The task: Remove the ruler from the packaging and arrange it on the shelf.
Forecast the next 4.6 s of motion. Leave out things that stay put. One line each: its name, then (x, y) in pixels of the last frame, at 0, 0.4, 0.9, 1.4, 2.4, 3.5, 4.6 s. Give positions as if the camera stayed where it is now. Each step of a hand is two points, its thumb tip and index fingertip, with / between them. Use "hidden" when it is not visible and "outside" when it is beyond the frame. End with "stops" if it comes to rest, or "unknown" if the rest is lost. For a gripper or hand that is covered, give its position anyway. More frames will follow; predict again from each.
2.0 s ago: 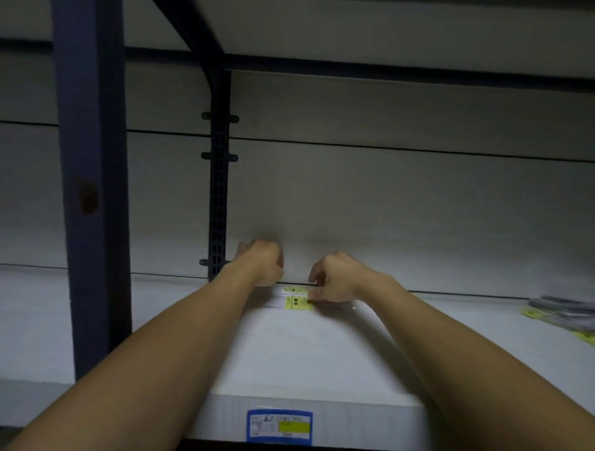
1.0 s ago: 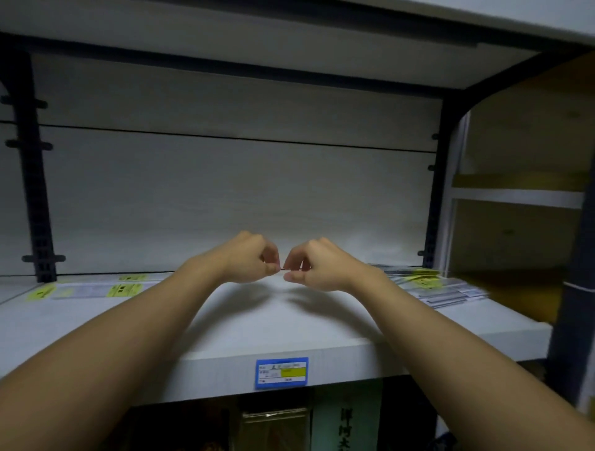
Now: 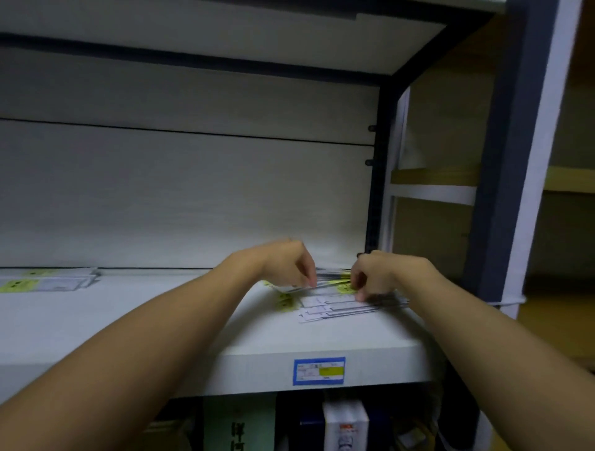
packaged white ruler: (337, 300) (334, 300) (297, 277) (287, 265) (270, 256) (168, 251) (31, 251)
packaged ruler with yellow labels: hidden hidden (333, 297) (330, 297) (322, 274) (201, 267) (101, 253)
left hand: (308, 280)/(314, 283) (330, 298)/(322, 294) (278, 273)/(284, 271) (268, 258)/(275, 259) (253, 253)/(264, 253) (144, 241)/(154, 244) (6, 242)/(24, 247)
right hand: (356, 298)/(353, 287) (341, 297)/(359, 287) (368, 274)/(362, 276) (341, 289)/(342, 291) (355, 266)/(340, 278) (221, 262)/(218, 263) (127, 250)/(126, 251)

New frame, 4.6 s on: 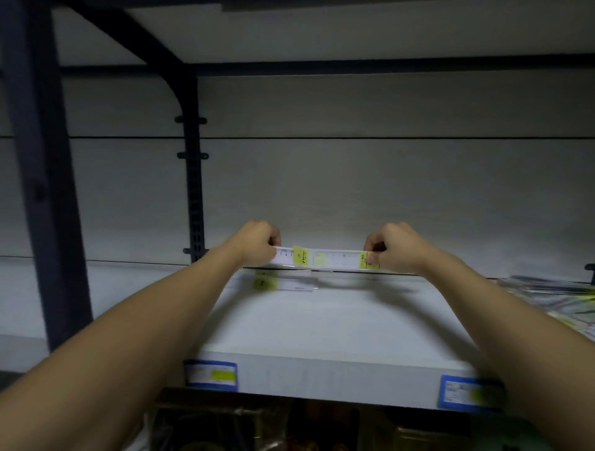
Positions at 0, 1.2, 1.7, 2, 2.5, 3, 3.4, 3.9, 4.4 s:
packaged ruler with yellow labels: (348, 259) (261, 280) (248, 280) stops
left hand: (265, 247)/(276, 252) (222, 257)/(249, 244) (233, 262)/(254, 250) (248, 259)/(265, 245) (329, 250)/(345, 250) (420, 272)/(423, 270) (439, 271)/(442, 269) (528, 279)/(528, 281) outside
right hand: (369, 257)/(366, 258) (285, 275)/(281, 279) (250, 276)/(258, 262) (272, 266)/(275, 249) (378, 264)/(374, 254) (459, 280)/(447, 269) (494, 281)/(481, 270) outside outside

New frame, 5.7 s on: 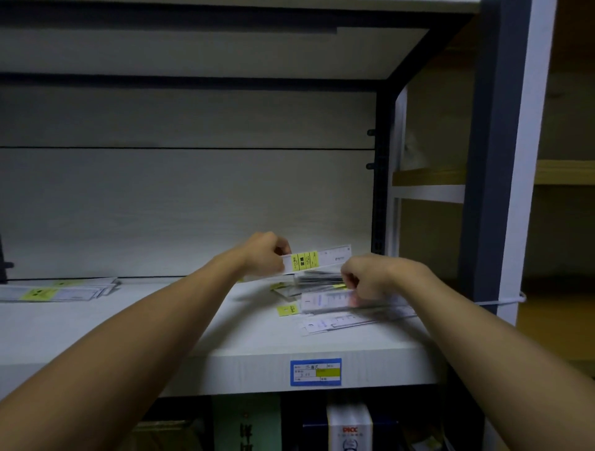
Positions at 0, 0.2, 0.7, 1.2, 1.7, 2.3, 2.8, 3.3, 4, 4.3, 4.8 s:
packaged ruler with yellow labels: (294, 263) (290, 261) (255, 264) (161, 265) (150, 263) (73, 273) (10, 281) (18, 296) hidden hidden hidden
packaged white ruler: (353, 299) (345, 290) (307, 272) (235, 266) (219, 264) (169, 262) (75, 259) (71, 268) (49, 298) (32, 301) (32, 301)
left hand: (277, 265)/(289, 261) (274, 264)/(285, 260) (238, 264)/(252, 265) (160, 264)/(175, 264) (153, 262)/(165, 259) (103, 259)/(113, 259) (17, 270)/(23, 275) (20, 293)/(29, 281) (8, 266)/(30, 255) (31, 266)/(51, 258) (103, 264)/(122, 260)
right hand: (355, 301)/(350, 292) (343, 293)/(341, 285) (313, 268)/(300, 268) (231, 263)/(220, 260) (213, 262)/(204, 258) (162, 259)/(153, 256) (58, 253)/(51, 251) (56, 263)/(47, 264) (20, 294)/(36, 285) (46, 275)/(60, 271) (115, 270)/(120, 266)

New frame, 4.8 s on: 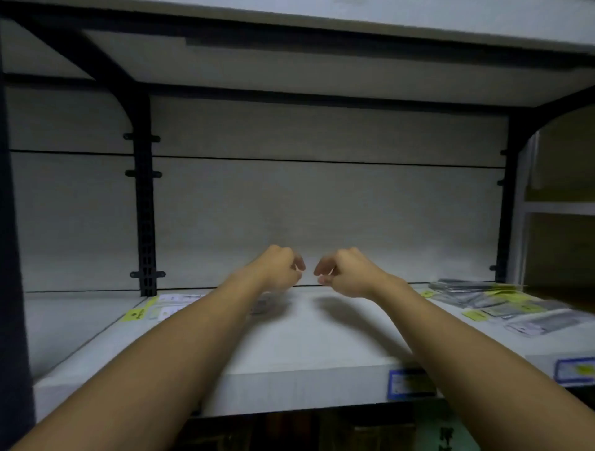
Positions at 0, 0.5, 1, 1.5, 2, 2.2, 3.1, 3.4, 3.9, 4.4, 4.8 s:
packaged white ruler: hidden hidden hidden hidden (562, 320) (553, 320) (449, 279) (439, 270) (397, 270) (318, 267) (310, 270)
packaged ruler with yellow labels: hidden hidden hidden hidden hidden hidden (511, 302) (513, 291) (457, 290) (366, 285) (354, 284)
left hand: (296, 272)/(302, 268) (346, 272)/(351, 268) (361, 280)/(361, 275) (396, 279)/(401, 275) (570, 318)/(540, 314) (560, 322)/(541, 314) (439, 281)/(444, 276) (428, 271)/(437, 267) (391, 272)/(397, 269) (307, 267)/(317, 263) (301, 266)/(309, 263)
right hand: (320, 277)/(316, 274) (372, 284)/(364, 282) (368, 283)/(365, 277) (430, 285)/(422, 275) (517, 259)/(496, 251) (523, 259)/(499, 246) (521, 308)/(510, 299) (519, 294)/(528, 291) (463, 289)/(461, 288) (377, 284)/(375, 284) (367, 284)/(368, 285)

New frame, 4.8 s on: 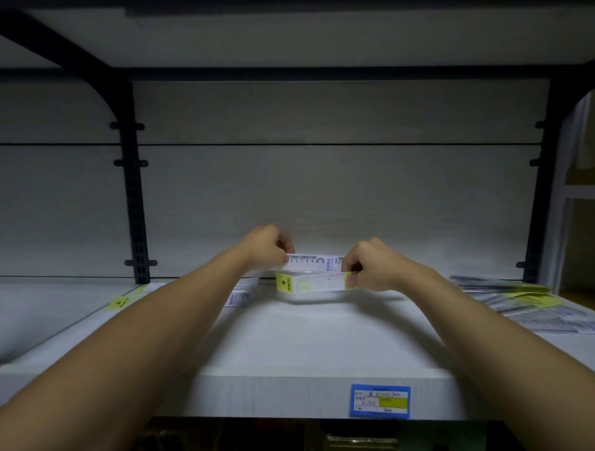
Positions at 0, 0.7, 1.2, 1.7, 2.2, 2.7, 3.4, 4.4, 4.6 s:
packaged white ruler: (293, 263) (199, 290) (187, 286) hidden hidden hidden hidden hidden hidden
packaged ruler with yellow labels: (335, 281) (266, 278) (201, 299) (171, 304) stops
packaged white ruler: hidden hidden hidden hidden hidden hidden hidden (520, 307) (481, 282)
left hand: (283, 258)/(291, 256) (184, 287)/(192, 283) (173, 257)/(189, 261) (178, 259)/(196, 254) (225, 265)/(233, 268) (333, 275)/(344, 280) (381, 287)/(389, 290) (518, 304)/(516, 297) (474, 279)/(479, 279)
right hand: (352, 281)/(351, 282) (292, 272)/(284, 278) (227, 291)/(215, 297) (188, 288)/(199, 265) (261, 285)/(256, 277) (384, 293)/(368, 290) (455, 297)/(428, 297) (590, 266)/(581, 266) (580, 289)/(561, 290)

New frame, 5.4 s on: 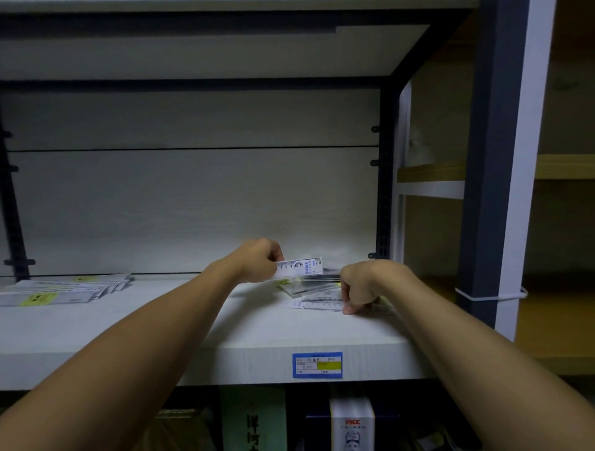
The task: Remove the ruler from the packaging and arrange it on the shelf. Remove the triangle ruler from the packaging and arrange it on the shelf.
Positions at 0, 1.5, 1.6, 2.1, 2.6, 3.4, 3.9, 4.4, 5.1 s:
packaged white ruler: (279, 270) (173, 259) (160, 255) (106, 264) (60, 290) hidden hidden (47, 295) (47, 295)
packaged white ruler: (342, 306) (162, 282) (154, 284) (117, 279) (46, 273) outside outside stops
left hand: (266, 265)/(280, 266) (145, 253)/(161, 254) (130, 252)/(146, 251) (73, 260)/(86, 261) (25, 292)/(36, 285) outside/(26, 260) (61, 280)/(81, 276) (142, 286)/(155, 281) (197, 277)/(208, 276)
right hand: (344, 312)/(347, 298) (195, 282)/(190, 283) (188, 283)/(187, 283) (154, 277)/(150, 281) (108, 271)/(104, 274) (23, 295)/(20, 291) (85, 279)/(88, 268) (176, 282)/(168, 277) (273, 273)/(254, 275)

